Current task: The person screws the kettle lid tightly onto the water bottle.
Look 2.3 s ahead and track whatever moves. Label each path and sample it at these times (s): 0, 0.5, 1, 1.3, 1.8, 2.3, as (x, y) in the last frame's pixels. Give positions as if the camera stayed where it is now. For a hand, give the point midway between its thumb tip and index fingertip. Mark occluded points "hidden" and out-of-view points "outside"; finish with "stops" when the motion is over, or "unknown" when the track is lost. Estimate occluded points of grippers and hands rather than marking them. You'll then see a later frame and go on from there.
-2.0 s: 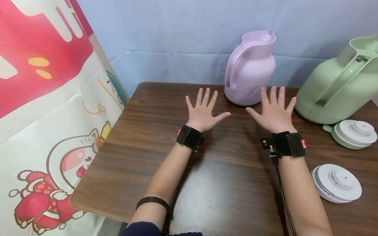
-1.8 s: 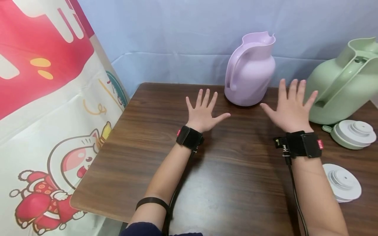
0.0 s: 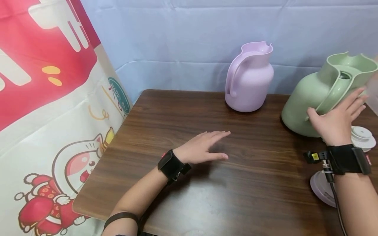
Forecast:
green kettle: (322, 97) (315, 102) (303, 110) (297, 114) (284, 120) (266, 129)
left hand: (233, 144) (233, 144) (233, 140) (234, 139) (235, 135) (235, 131)
right hand: (340, 98) (334, 106) (324, 114) (317, 120) (307, 131) (288, 143)

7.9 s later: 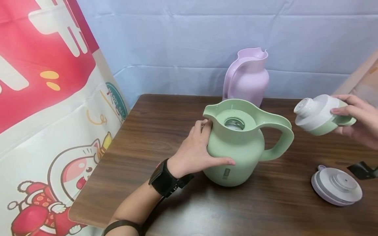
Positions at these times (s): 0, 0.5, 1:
green and white kettle lid: (319, 115) (313, 105) (303, 97)
right hand: (335, 104) (328, 94) (318, 86)

